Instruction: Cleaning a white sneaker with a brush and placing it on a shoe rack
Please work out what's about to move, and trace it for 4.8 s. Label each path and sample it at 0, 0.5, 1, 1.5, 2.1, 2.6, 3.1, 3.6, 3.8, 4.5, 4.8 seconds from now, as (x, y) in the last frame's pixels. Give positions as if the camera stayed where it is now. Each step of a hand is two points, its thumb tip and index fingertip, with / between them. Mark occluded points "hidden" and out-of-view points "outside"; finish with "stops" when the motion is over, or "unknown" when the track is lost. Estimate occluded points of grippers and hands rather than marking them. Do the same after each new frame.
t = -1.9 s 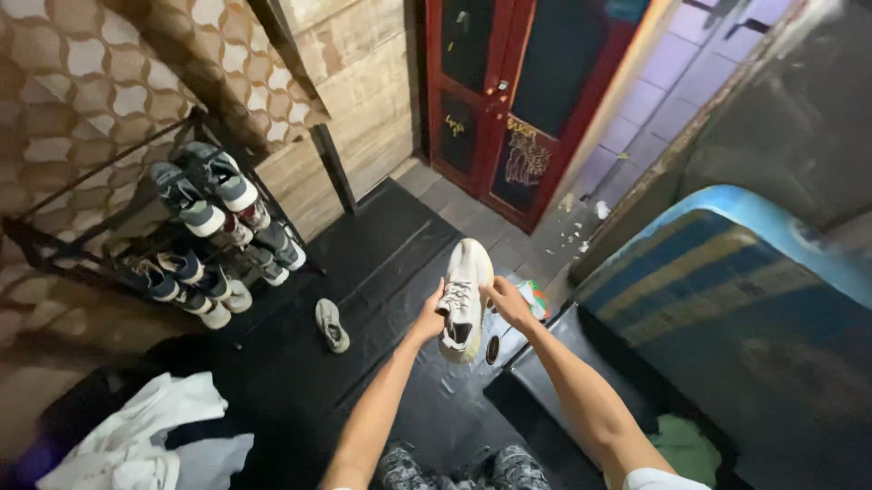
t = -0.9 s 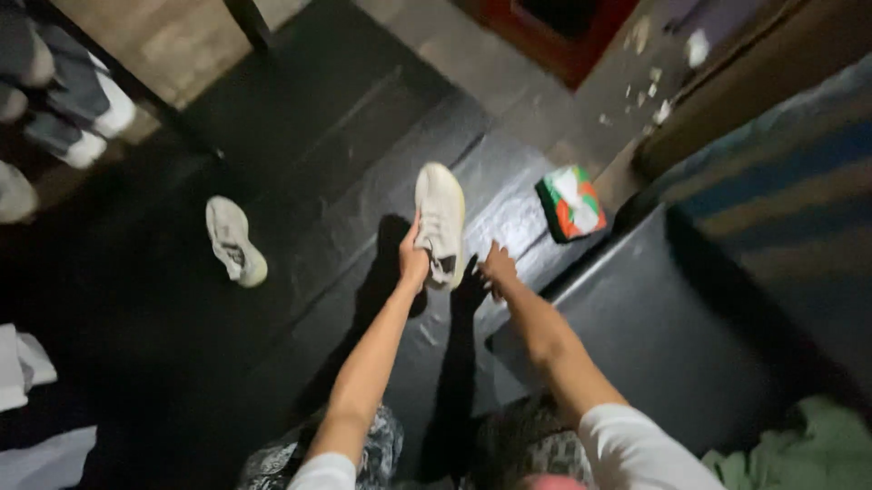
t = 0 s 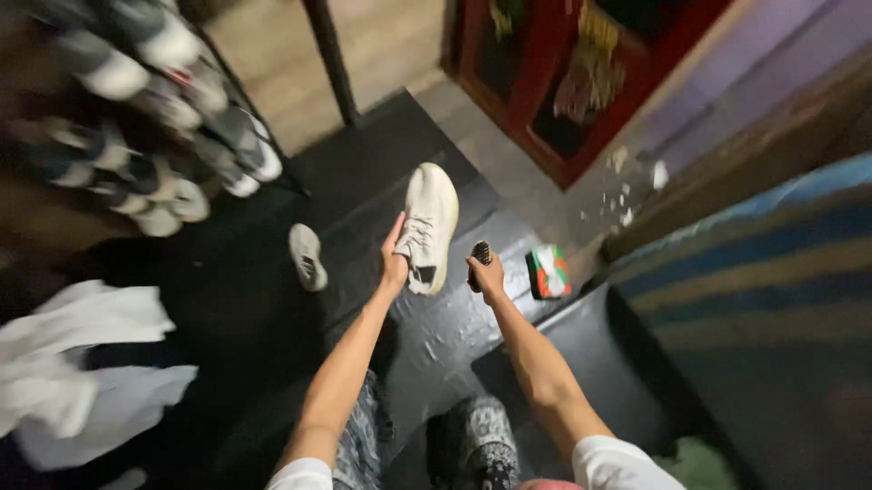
white knit sneaker: (429, 227) (391, 246) (369, 219) (352, 163) (380, 133) (384, 161) (347, 180) (313, 179) (303, 174) (295, 163) (324, 188)
wooden shoe brush with black bristles: (478, 264) (426, 251) (318, 162) (360, 171) (396, 88) (383, 64) (335, 109) (282, 126) (271, 111) (230, 95) (201, 107)
left hand: (407, 231)/(404, 210) (374, 266)/(362, 230) (352, 238)/(339, 194) (333, 182)/(319, 151) (370, 156)/(346, 117) (377, 181)/(357, 137) (340, 209)/(315, 163) (307, 200)/(281, 167) (297, 201)/(268, 163) (287, 193)/(264, 148) (318, 199)/(305, 172)
right hand: (467, 258)/(477, 257) (436, 237)/(442, 213) (400, 154)/(422, 108) (394, 199)/(401, 155) (414, 140)/(417, 105) (405, 117)/(408, 81) (364, 149)/(361, 103) (342, 162)/(331, 118) (346, 149)/(330, 106) (334, 138)/(310, 94) (317, 151)/(275, 106)

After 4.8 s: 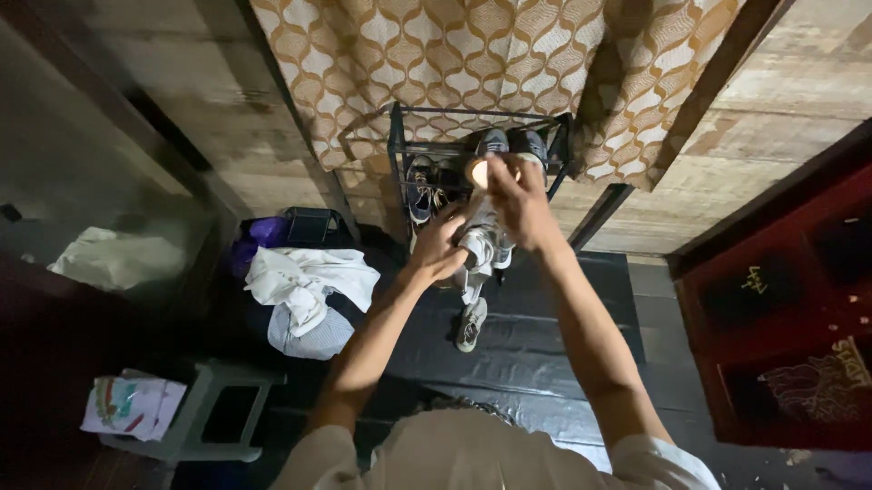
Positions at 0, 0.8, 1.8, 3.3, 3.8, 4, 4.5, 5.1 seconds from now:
white knit sneaker: (481, 231) (484, 218) (470, 176) (474, 170) (508, 209) (510, 199) (528, 168) (536, 186)
wooden shoe brush with black bristles: (481, 173) (526, 163) (493, 222) (501, 242) (570, 141) (576, 153) (609, 180) (592, 158)
left hand: (471, 238)/(472, 210) (463, 234)/(473, 194) (444, 184)/(446, 164) (450, 198)/(451, 166) (488, 227)/(497, 196) (483, 205)/(498, 191) (500, 180)/(511, 165) (509, 179)/(533, 170)
right hand: (498, 203)/(490, 156) (523, 186)/(537, 146) (489, 235)/(506, 204) (495, 257)/(517, 227) (560, 154)/(595, 123) (566, 165)/(598, 134) (635, 177)/(621, 165) (618, 135)/(634, 120)

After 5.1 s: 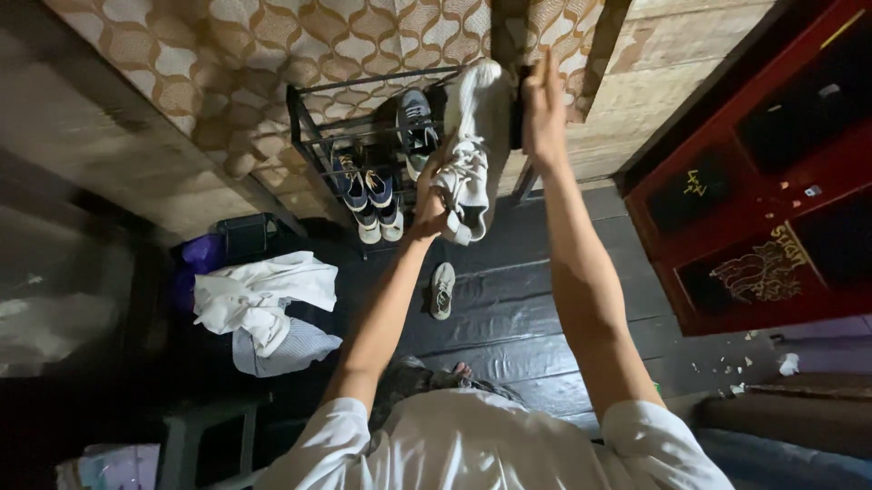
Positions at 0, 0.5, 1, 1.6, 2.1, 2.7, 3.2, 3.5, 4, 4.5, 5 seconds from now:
white knit sneaker: (473, 152) (424, 107) (438, 129) (455, 170) (459, 202) (423, 194) (431, 192) (433, 187) (433, 183) (441, 168) (430, 152)
wooden shoe brush with black bristles: (525, 106) (468, 224) (494, 229) (553, 191) (542, 137) (541, 151) (456, 177) (440, 230) (505, 102) (466, 154) (525, 162)
left hand: (442, 152)/(466, 136) (407, 131)/(392, 102) (455, 167)/(382, 127) (459, 239)/(467, 189) (462, 219)/(452, 211) (421, 137)/(413, 162) (425, 122)/(433, 139) (424, 122)/(426, 149) (437, 130)/(422, 154) (437, 103)/(432, 130) (417, 97)/(411, 130)
right hand: (544, 76)/(558, 54) (464, 235)/(477, 198) (497, 201)/(507, 180) (536, 177)/(554, 164) (522, 163)/(529, 138) (542, 134)/(545, 119) (451, 185)/(456, 168) (444, 244)/(451, 203) (497, 97)/(527, 79) (459, 169)/(483, 148) (517, 175)/(537, 147)

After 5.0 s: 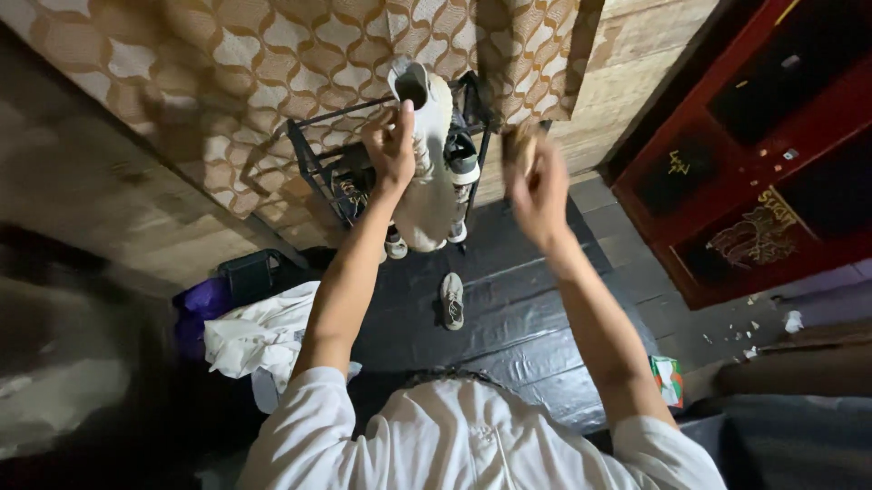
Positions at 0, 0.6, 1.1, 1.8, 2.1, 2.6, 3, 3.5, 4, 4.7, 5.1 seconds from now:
white knit sneaker: (426, 155) (429, 162) (414, 145) (447, 166) (470, 165) (433, 179) (453, 171) (421, 146) (425, 145) (457, 149) (497, 172)
wooden shoe brush with black bristles: (519, 152) (448, 156) (457, 241) (512, 229) (543, 227) (528, 249) (506, 126) (476, 190) (457, 118) (510, 180) (568, 212)
left hand: (408, 105)/(405, 137) (404, 104)/(409, 122) (393, 97)/(398, 109) (412, 135)/(410, 130) (384, 148)/(365, 132) (393, 150)/(417, 138) (419, 152)/(430, 141) (372, 117)/(389, 107) (388, 130)/(394, 116) (422, 135)/(431, 121) (455, 143)/(475, 137)
right hand: (512, 166)/(528, 137) (444, 167)/(461, 131) (449, 269)/(453, 231) (504, 221)/(517, 204) (529, 220)/(549, 205) (523, 233)/(535, 209) (483, 149)/(512, 100) (483, 213)/(484, 166) (458, 145)/(473, 94) (506, 193)/(533, 162) (565, 231)/(597, 196)

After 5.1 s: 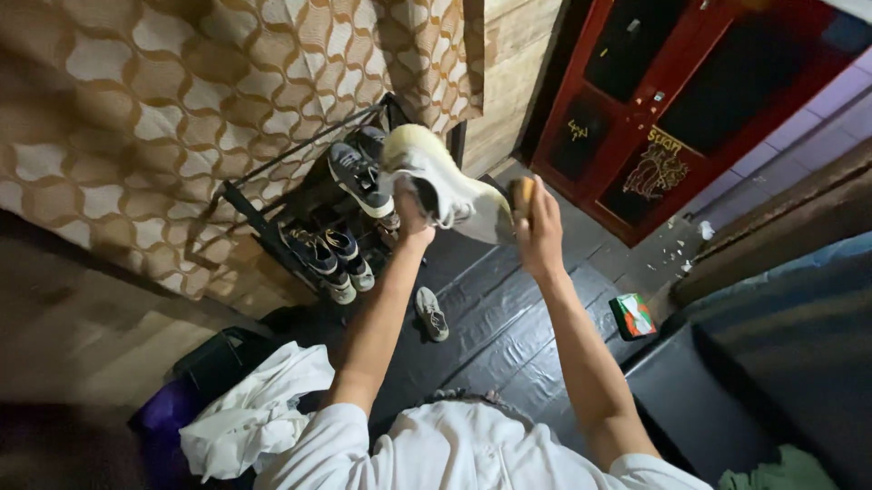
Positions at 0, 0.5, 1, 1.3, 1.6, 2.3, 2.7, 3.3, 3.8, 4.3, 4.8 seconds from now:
white knit sneaker: (446, 188) (475, 200) (473, 209) (470, 196) (450, 170) (449, 183) (417, 182) (453, 201) (415, 176) stops
wooden shoe brush with black bristles: (522, 200) (501, 145) (495, 147) (509, 170) (516, 202) (478, 129) (473, 204) (506, 152) (510, 215) (485, 189) (459, 157)
left hand: (400, 174)/(415, 163) (448, 180)/(436, 151) (457, 188)/(452, 160) (449, 173)/(454, 171) (418, 159)/(431, 149) (362, 152)/(378, 132) (354, 164)/(367, 144) (433, 173)/(414, 155) (392, 167)/(380, 154) (358, 162)/(362, 149) (376, 151)/(388, 140)
right hand: (525, 217)/(542, 179) (502, 157)/(515, 111) (500, 162)/(513, 115) (509, 187)/(522, 147) (517, 218)/(522, 184) (475, 136)/(489, 99) (470, 222)/(476, 186) (503, 164)/(519, 127) (504, 231)/(509, 201) (485, 203)/(490, 168) (457, 176)/(467, 136)

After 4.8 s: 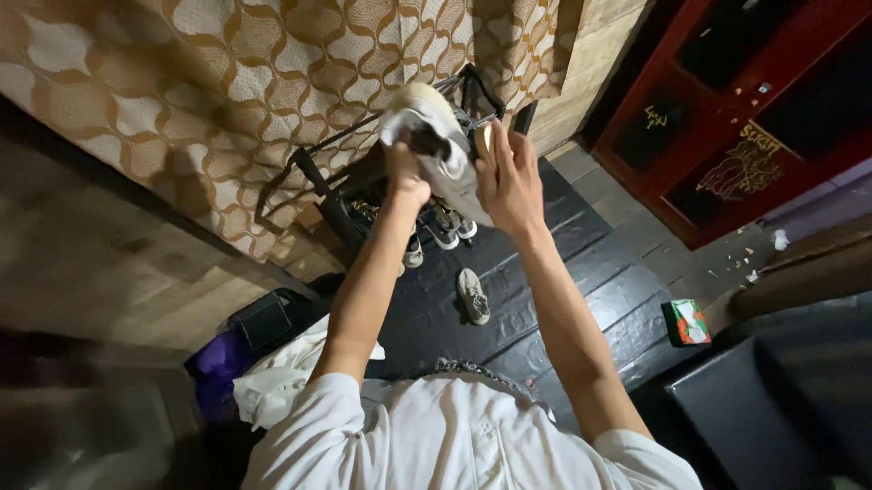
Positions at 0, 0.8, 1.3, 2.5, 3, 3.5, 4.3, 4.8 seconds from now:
white knit sneaker: (437, 151) (417, 137) (425, 146) (449, 154) (462, 148) (466, 133) (452, 133) (460, 155)
wooden shoe brush with black bristles: (484, 143) (529, 177) (486, 169) (473, 144) (502, 165) (558, 173) (499, 140) (498, 115)
left hand: (403, 126)/(418, 115) (363, 128)/(365, 114) (380, 139)/(395, 125) (446, 147)/(426, 117) (447, 124)/(430, 97) (438, 108)/(413, 80) (450, 125)/(417, 89) (460, 139)/(438, 108)
right hand: (480, 163)/(495, 121) (513, 189)/(542, 163) (478, 179)/(507, 148) (465, 163)/(487, 113) (496, 185)/(513, 143) (552, 183)/(572, 149) (494, 152)/(509, 113) (488, 126)/(520, 79)

